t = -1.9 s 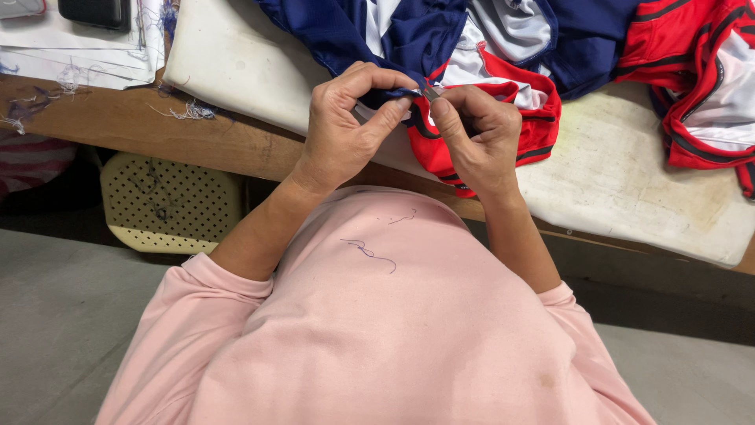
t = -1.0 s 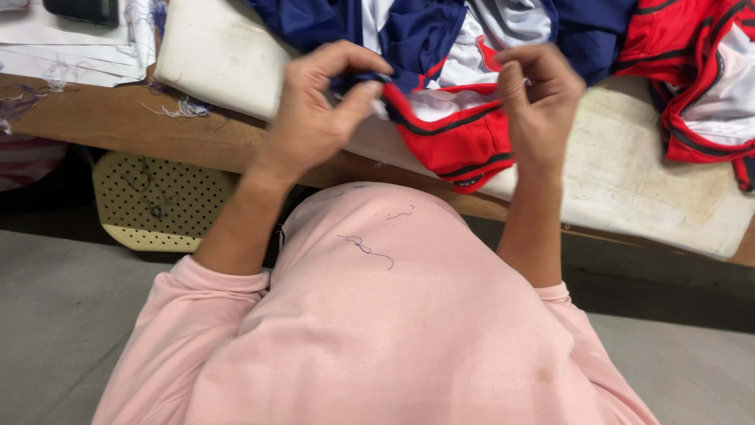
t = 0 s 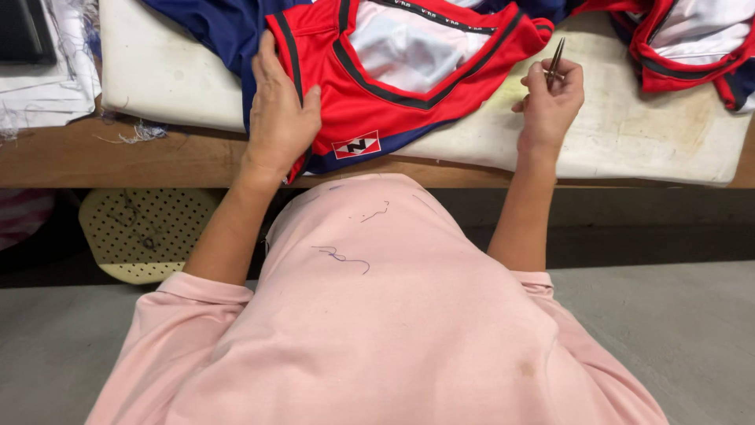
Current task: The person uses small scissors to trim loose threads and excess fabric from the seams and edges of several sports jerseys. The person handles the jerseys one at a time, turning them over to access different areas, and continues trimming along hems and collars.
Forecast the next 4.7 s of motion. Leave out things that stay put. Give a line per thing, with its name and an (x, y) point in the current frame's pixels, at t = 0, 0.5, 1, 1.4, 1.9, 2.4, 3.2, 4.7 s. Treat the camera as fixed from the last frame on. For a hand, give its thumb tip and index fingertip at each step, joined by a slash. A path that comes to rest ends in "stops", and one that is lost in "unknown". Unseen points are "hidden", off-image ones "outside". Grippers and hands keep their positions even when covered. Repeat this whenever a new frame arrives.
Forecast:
small dark thread snips: (554, 66) (494, 78) (546, 91) (589, 102) (656, 119) outside hidden (453, 37)
navy and red sports jersey: (360, 71) (349, 75) (341, 79) (711, 223) hidden hidden hidden hidden
navy and red sports jersey: (672, 33) (672, 33) (672, 33) (672, 33) (672, 33) outside outside outside
left hand: (314, 82)/(275, 21) (352, 31)/(336, 13) (406, 156)/(437, 147) (415, 175)/(459, 119) unknown
right hand: (537, 60)/(544, 63) (485, 75)/(503, 76) (415, 165)/(433, 110) (604, 330)/(583, 280) (636, 107)/(639, 92) (729, 51)/(717, 74) (550, 42)/outside (435, 32)/(446, 22)

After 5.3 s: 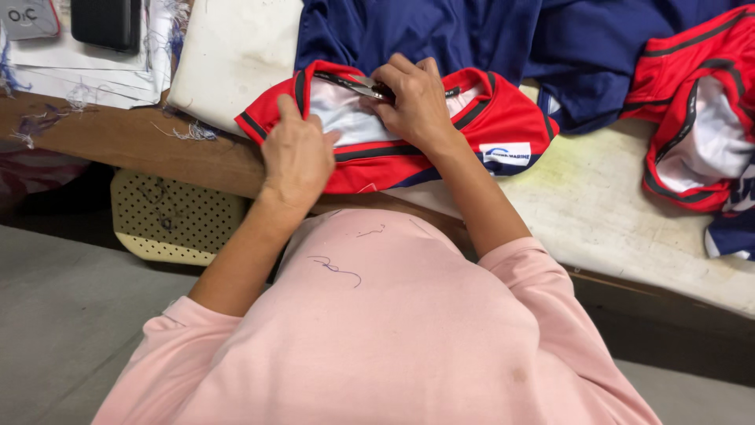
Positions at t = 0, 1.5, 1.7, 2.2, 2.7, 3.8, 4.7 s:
small dark thread snips: (368, 90) (492, 162) (702, 226) (697, 76) (657, 59) (518, 123) (501, 140)
navy and red sports jersey: (401, 89) (564, 63) (728, 83) (494, 51) (492, 54) (491, 63) (485, 72)
left hand: (337, 137)/(314, 125) (421, 165)/(457, 146) (408, 110)/(441, 71) (391, 40)/(400, 58) (366, 15)/(383, 38) (484, 110)/(483, 108) (469, 115)/(472, 77)
right hand: (375, 98)/(380, 79) (459, 170)/(471, 148) (650, 198)/(674, 192) (673, 55)/(662, 68) (637, 63)/(618, 71) (496, 103)/(513, 110) (497, 131)/(491, 147)

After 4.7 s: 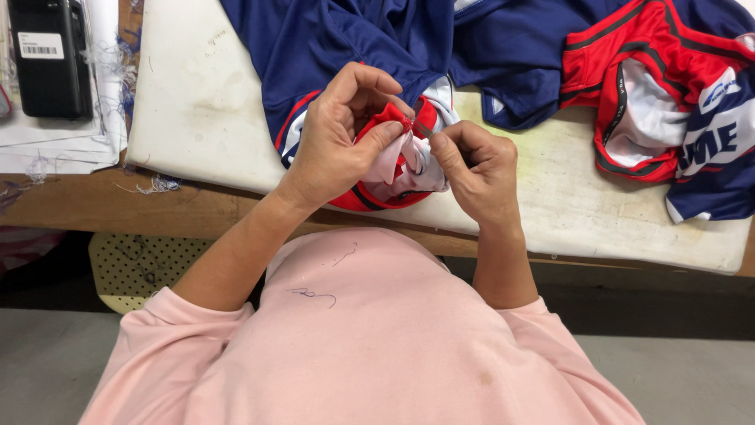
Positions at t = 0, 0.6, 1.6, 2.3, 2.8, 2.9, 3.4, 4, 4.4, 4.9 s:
small dark thread snips: (441, 144) (438, 133) (460, 98) (424, 129) (480, 147) (455, 158) (425, 165) (430, 160) (424, 154) (424, 153)
navy and red sports jersey: (360, 94) (363, 97) (356, 105) (361, 111) (363, 87) (358, 89) (350, 93) stops
left hand: (401, 125)/(395, 90) (404, 125)/(397, 93) (370, 170)/(363, 163) (398, 190)/(395, 176) (384, 162)/(378, 120) (385, 161)/(380, 115) (386, 161)/(379, 101) (388, 161)/(383, 98) (391, 158)/(383, 93) (395, 156)/(384, 89)
right hand: (435, 136)/(434, 151) (434, 130)/(438, 142) (438, 92)/(443, 87) (415, 137)/(428, 127) (445, 148)/(460, 125) (432, 160)/(441, 143) (409, 162)/(413, 162) (412, 158)/(413, 163) (417, 153)/(415, 159) (423, 152)/(417, 161)

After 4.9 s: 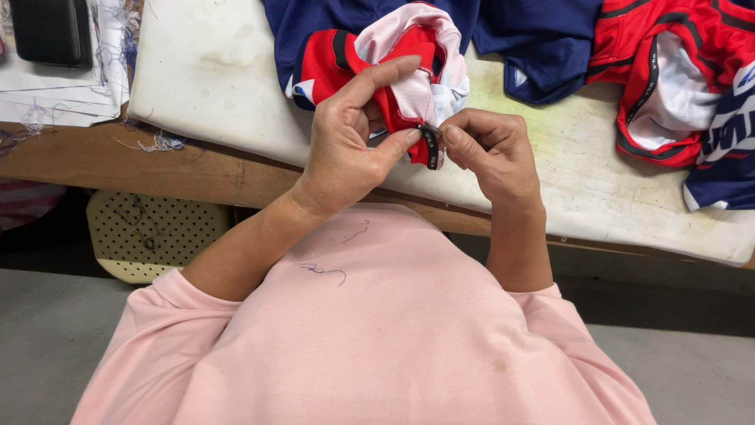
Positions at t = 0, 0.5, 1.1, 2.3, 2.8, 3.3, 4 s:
small dark thread snips: (448, 135) (448, 133) (451, 131) (478, 66) (444, 124) stops
left hand: (419, 135)/(414, 61) (420, 133)/(417, 57) (421, 130)/(422, 54) (398, 144)/(346, 33) (414, 135)/(342, 16) (420, 137)/(360, 7) (407, 135)/(352, 22)
right hand: (448, 132)/(440, 143) (446, 130)/(441, 139) (446, 130)/(446, 135) (454, 74)/(451, 74) (420, 132)/(437, 117) stops

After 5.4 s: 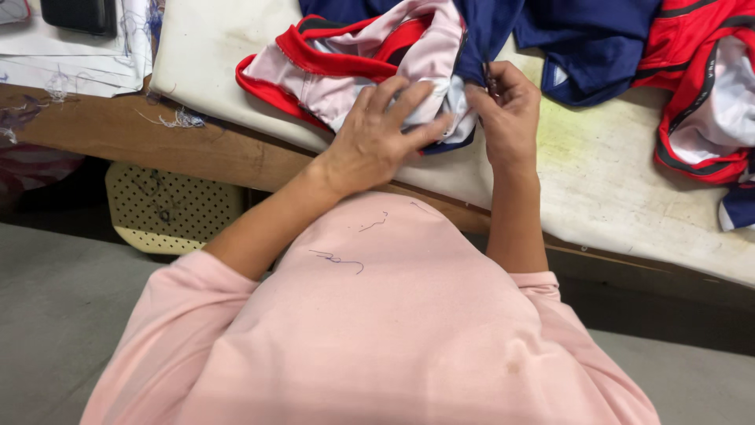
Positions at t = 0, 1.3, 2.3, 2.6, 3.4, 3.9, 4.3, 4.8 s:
small dark thread snips: (491, 83) hidden (522, 204) (486, 89) (692, 159) (691, 160) (691, 161) hidden
navy and red sports jersey: (389, 59) outside (408, 61) (403, 50) (415, 85) (466, 56) (399, 82) (457, 75)
left hand: (411, 136)/(431, 110) outside (165, 97)/(167, 93) (209, 92)/(203, 86) outside outside (147, 41)/(139, 19) (135, 33)/(121, 20)
right hand: (473, 88)/(480, 76) (697, 58)/(697, 42) (518, 196)/(513, 187) (484, 91)/(502, 59) (677, 146)/(684, 134) outside (683, 135)/(683, 141) (648, 120)/(649, 127)

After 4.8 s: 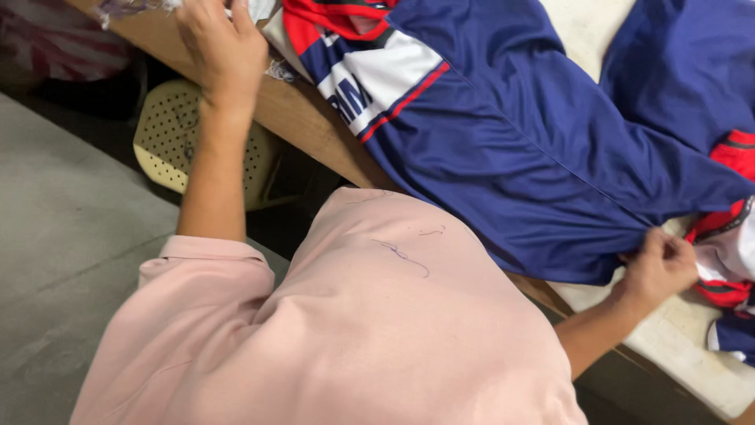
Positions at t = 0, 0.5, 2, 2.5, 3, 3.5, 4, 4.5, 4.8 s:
small dark thread snips: hidden hidden (592, 186) (581, 190) (584, 163) (568, 183) (556, 183) stops
navy and red sports jersey: (501, 136) (518, 143) (475, 136) (476, 134) (482, 133) stops
left hand: (252, 4)/outside (345, 80)/(349, 71) (507, 156)/(515, 151) (501, 166)/(521, 147) (493, 171)/(525, 182) (493, 161)/(551, 152) (499, 165)/(559, 157) (502, 164)/(561, 157) (507, 167)/(563, 155)
right hand: (654, 232)/(653, 238) (687, 281)/(695, 281) (562, 155)/(573, 161) (543, 160)/(553, 178) (544, 154)/(557, 163) (556, 172)/(563, 175) (539, 174)/(541, 175) stops

